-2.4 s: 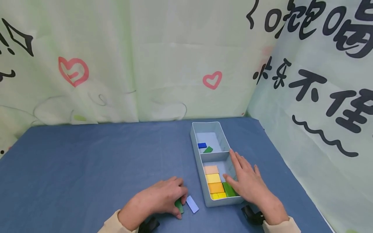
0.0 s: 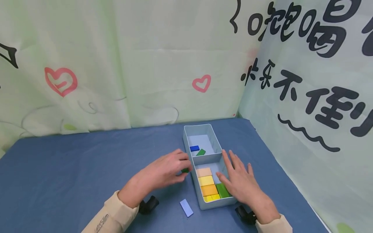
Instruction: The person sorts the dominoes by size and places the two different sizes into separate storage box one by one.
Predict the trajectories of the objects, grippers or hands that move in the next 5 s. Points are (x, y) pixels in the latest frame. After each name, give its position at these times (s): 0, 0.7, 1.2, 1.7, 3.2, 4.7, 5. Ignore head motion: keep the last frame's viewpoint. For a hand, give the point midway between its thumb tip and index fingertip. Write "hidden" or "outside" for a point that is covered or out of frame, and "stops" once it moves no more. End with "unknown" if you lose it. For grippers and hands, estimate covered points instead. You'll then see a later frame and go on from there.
small green domino: (185, 170) (195, 152) (199, 150) hidden hidden (205, 152) (205, 152)
left hand: (193, 171) (201, 155) (204, 151) (206, 153) (210, 154) (189, 185) (192, 198)

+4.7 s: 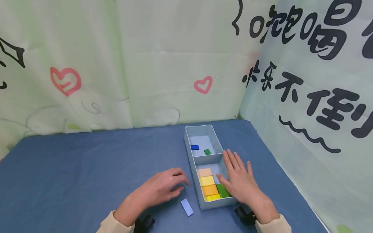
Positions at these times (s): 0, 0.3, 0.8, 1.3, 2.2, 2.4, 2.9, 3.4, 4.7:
light blue domino: (187, 207) (187, 207) (189, 210) (190, 210) (190, 208) (190, 201) (188, 184) (194, 167) hidden
left hand: (191, 185) (194, 198) (196, 211) (197, 213) (198, 207) (197, 200) (195, 184) (201, 167) (209, 150)

